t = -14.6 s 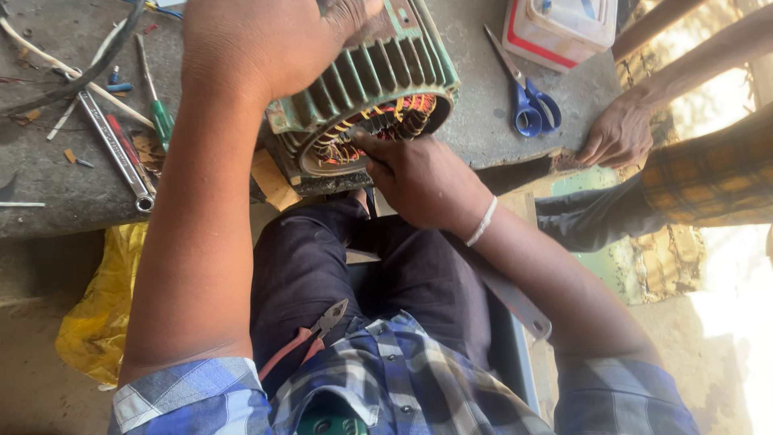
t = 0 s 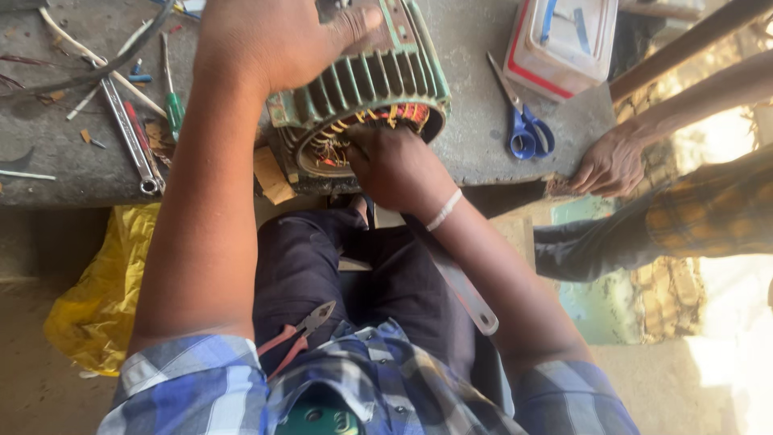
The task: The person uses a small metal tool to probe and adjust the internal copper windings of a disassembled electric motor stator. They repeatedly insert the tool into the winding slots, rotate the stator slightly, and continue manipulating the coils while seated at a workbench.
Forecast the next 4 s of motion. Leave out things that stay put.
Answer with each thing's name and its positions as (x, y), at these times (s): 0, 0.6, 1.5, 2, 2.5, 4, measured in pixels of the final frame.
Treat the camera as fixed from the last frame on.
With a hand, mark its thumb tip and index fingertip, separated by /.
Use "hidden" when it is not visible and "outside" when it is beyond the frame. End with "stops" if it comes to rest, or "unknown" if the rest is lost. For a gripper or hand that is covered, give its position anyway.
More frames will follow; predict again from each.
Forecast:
long flat metal blade: (442, 263) (437, 259) (441, 269) (449, 275) (451, 271) (433, 332)
right hand: (351, 150)/(349, 143) (349, 152)/(349, 145) (352, 152)/(350, 142) (350, 151)/(352, 146) (351, 153)/(350, 144) (398, 267)/(399, 239)

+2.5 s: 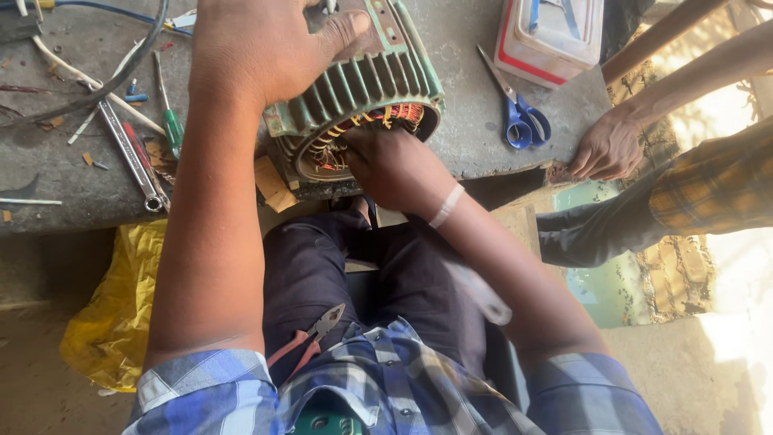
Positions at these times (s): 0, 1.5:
long flat metal blade: (457, 266) (442, 327)
right hand: (348, 156)/(347, 147) (403, 265)/(402, 238)

